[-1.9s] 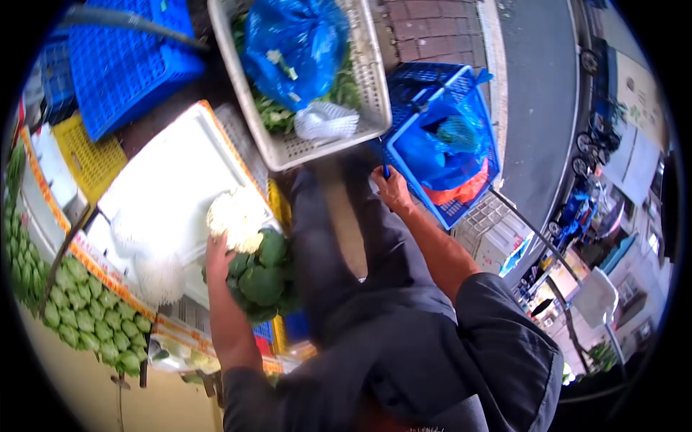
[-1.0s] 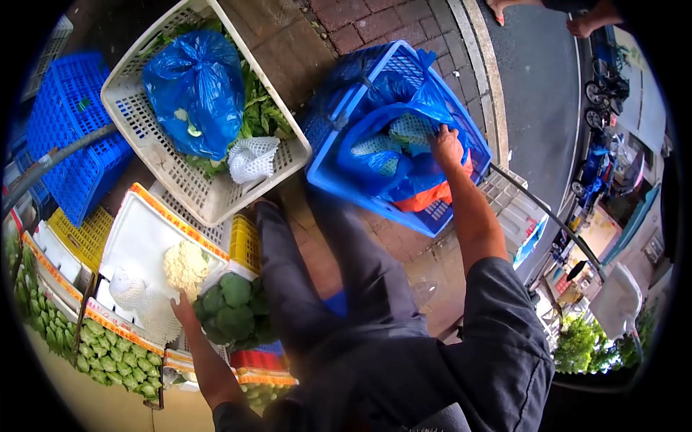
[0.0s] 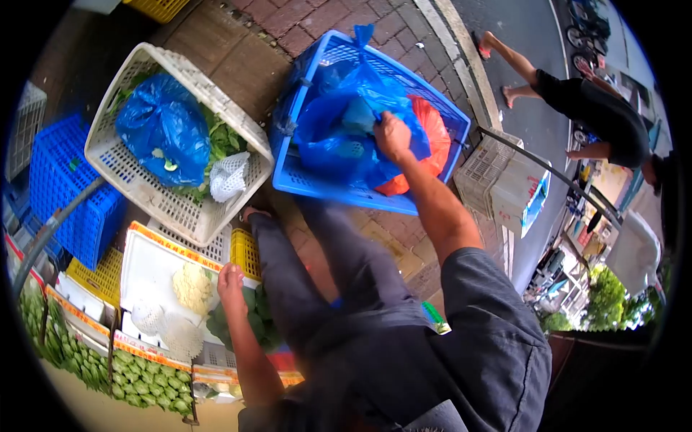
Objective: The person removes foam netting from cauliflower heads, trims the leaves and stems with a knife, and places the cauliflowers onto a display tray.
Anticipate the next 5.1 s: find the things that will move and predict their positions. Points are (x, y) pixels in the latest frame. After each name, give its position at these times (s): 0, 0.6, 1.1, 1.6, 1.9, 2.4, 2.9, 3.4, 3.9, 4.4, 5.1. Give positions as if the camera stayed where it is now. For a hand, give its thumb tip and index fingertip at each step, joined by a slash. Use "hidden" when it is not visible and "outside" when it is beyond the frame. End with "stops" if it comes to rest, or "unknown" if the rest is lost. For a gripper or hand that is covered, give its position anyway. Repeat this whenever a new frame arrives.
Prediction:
oblong cauliflower head: (360, 117) (339, 145) (318, 174) (323, 174) (317, 175) (327, 177) (303, 206) (295, 219) (311, 212) (339, 217) (298, 248)
blue-handled knife: hidden hidden hidden hidden (369, 181) (371, 191) (352, 224) (339, 242) (353, 243) (381, 193) (341, 146)
open blue plastic bag: (351, 135) (354, 149) (347, 139) (345, 138) (317, 145) stops
white foam net: (360, 117) (339, 145) (318, 174) (323, 174) (330, 179) (334, 183) (309, 204) (296, 215) (305, 213) (334, 203) (306, 192)
left hand: (235, 268)/(232, 264) (321, 207)/(317, 199) (336, 183)/(340, 179) (344, 169)/(353, 168) (333, 173)/(340, 170) (345, 184)/(352, 190) (315, 228)/(301, 212) (313, 227)/(288, 213) (333, 234)/(312, 213) (351, 245)/(320, 219) (298, 279)/(254, 248)
right hand: (379, 121)/(382, 120) (346, 194)/(351, 188) (350, 177)/(354, 173) (357, 177)/(357, 172) (361, 187)/(363, 170) (364, 200)/(363, 176) (341, 233)/(338, 225) (322, 257)/(322, 256) (336, 262)/(340, 260) (371, 216)/(377, 205) (331, 159)/(344, 144)

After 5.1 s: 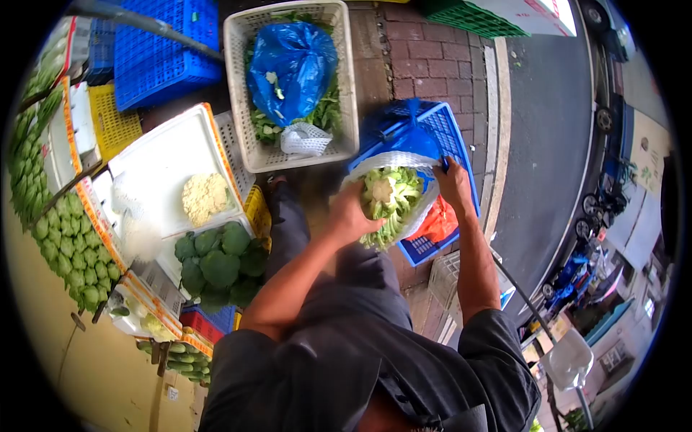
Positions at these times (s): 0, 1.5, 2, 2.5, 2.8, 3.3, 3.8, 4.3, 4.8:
oblong cauliflower head: (387, 202) (238, 201) (247, 219) (249, 218) (250, 213) (240, 184) (218, 177) (168, 176) (177, 135)
blue-handled knife: (443, 164) (272, 163) (323, 153) (286, 179) (316, 168) (331, 150) (386, 120) (344, 104) (347, 170)
white foam net: (409, 175) (259, 145) (270, 161) (267, 160) (275, 156) (321, 202) (340, 157) (316, 98) (324, 115)
left hand: (382, 218)/(371, 180) (249, 192)/(232, 178) (258, 218)/(248, 197) (263, 215)/(249, 189) (266, 215)/(251, 191) (220, 180)/(239, 168) (203, 176)/(222, 153) (157, 184)/(173, 160) (171, 156)/(182, 136)
right hand: (435, 167)/(442, 165) (288, 166)/(283, 156) (332, 160)/(333, 152) (302, 182)/(305, 179) (322, 176)/(326, 170) (317, 153)/(317, 150) (374, 131)/(374, 128) (330, 112)/(339, 118) (337, 180)/(345, 181)

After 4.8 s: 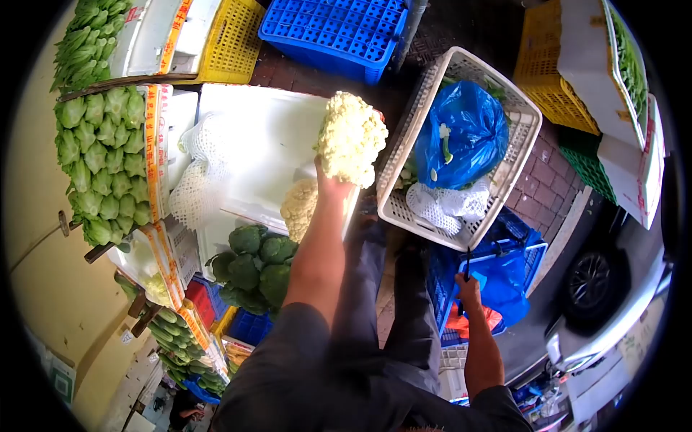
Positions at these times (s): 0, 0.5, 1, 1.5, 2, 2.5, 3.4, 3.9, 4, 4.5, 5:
small cauliflower head: (301, 208) (301, 208) (316, 211) (328, 216) (333, 206) (323, 203) stops
blue-handled knife: (467, 270) (454, 257) (371, 226) (354, 239) (374, 232) (476, 304) (489, 307) (471, 301) (480, 304) (479, 299) (479, 293)
left hand: (319, 151)/(343, 136) (313, 162)/(319, 160) (303, 194)/(296, 188) (320, 202)/(312, 187) (316, 193)/(305, 179) (287, 226)/(280, 218) (464, 296)/(457, 284) (447, 278)/(440, 272) (460, 283)/(454, 278) (439, 276)/(433, 269) (455, 288)/(449, 286)
right hand: (456, 275)/(457, 276) (443, 263)/(445, 262) (357, 230)/(359, 225) (341, 232)/(342, 237) (358, 233)/(359, 232) (471, 298)/(467, 294) (486, 308)/(482, 303) (466, 298)/(463, 302) (476, 303)/(473, 301) (480, 282)/(481, 276) (474, 296)/(468, 292)

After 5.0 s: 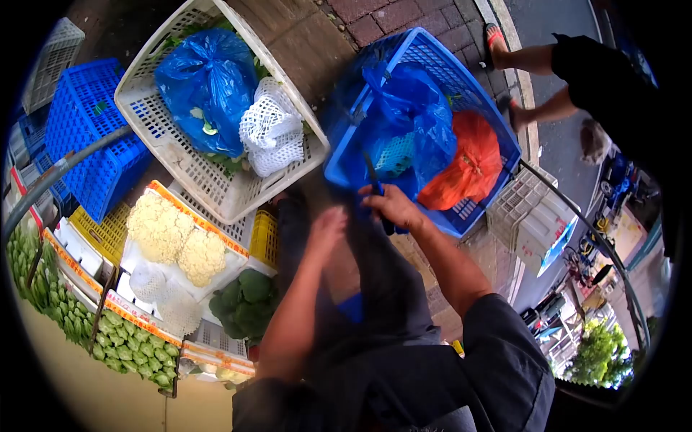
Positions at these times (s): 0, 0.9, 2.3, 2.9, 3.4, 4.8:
large cauliflower head: (394, 153) (413, 152) (450, 303) outside (281, 417) (175, 378)
blue-handled knife: (376, 186) hidden (563, 338) hidden outside outside
open blue plastic bag: (402, 130) (395, 147) (303, 356) hidden hidden hidden
white foam net: (394, 153) (413, 152) (460, 280) outside (264, 411) (155, 371)
left hand: (339, 211)/(341, 209) (347, 206)/(349, 208) (282, 252)/(287, 249) (111, 288)/(114, 287) (249, 336)/(230, 302) (143, 326)/(117, 310)
right hand: (367, 200)/(361, 198) (385, 169)/(390, 165) (532, 337)/(536, 343) outside outside outside/(200, 429)

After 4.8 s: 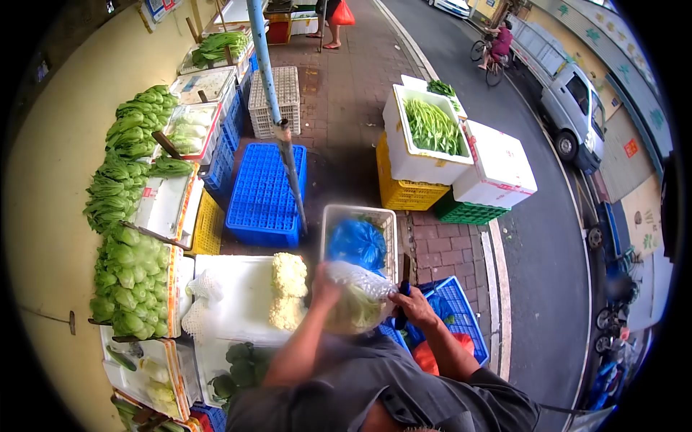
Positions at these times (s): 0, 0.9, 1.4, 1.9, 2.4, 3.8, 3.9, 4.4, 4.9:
large cauliflower head: (355, 298) (381, 300) (386, 280) (373, 267) (392, 292) (410, 302) (413, 302) (446, 297) (428, 304)
blue-handled knife: (404, 287) (426, 309) (421, 305) (438, 294) (409, 263) (436, 291) (444, 289) (476, 290) (458, 297)
white foam net: (359, 285) (388, 292) (380, 281) (359, 279) (373, 286) (352, 276) (345, 280) (364, 271) (390, 265)
left hand: (346, 278)/(328, 263) (352, 271)/(344, 259) (351, 262)/(334, 251) (359, 254)/(360, 247) (370, 261)/(375, 254) (307, 256)/(316, 254) (302, 260)/(308, 258) (365, 283)/(353, 280) (415, 282)/(409, 272)
right hand: (390, 295)/(390, 299) (425, 330)/(414, 328) (416, 314)/(416, 309) (429, 294)/(418, 293) (412, 275)/(414, 268) (429, 299)/(429, 289) (436, 296)/(437, 291) (466, 295)/(469, 297) (447, 303)/(449, 302)

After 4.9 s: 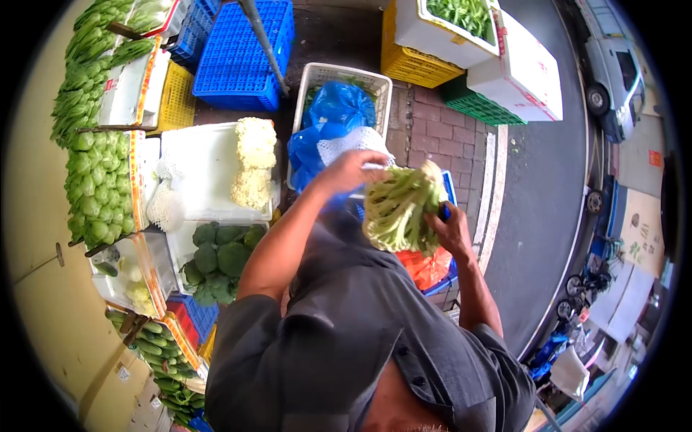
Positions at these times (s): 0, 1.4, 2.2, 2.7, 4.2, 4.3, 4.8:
large cauliflower head: (404, 208) (331, 229) (335, 224) (347, 184) (187, 144) (191, 138) (211, 137)
blue-handled knife: (444, 212) (354, 195) (384, 176) (413, 170) (375, 208) (380, 216) (375, 223)
left hand: (389, 178)/(386, 160) (332, 218)/(337, 193) (337, 215)/(341, 189) (335, 163)/(346, 168) (176, 145)/(183, 130) (179, 141)/(187, 126) (202, 144)/(207, 134)
right hand: (428, 215)/(432, 213) (360, 197)/(361, 193) (385, 181)/(388, 179) (399, 173)/(390, 173) (365, 214)/(368, 219) (371, 222)/(374, 226) (366, 230)/(370, 234)

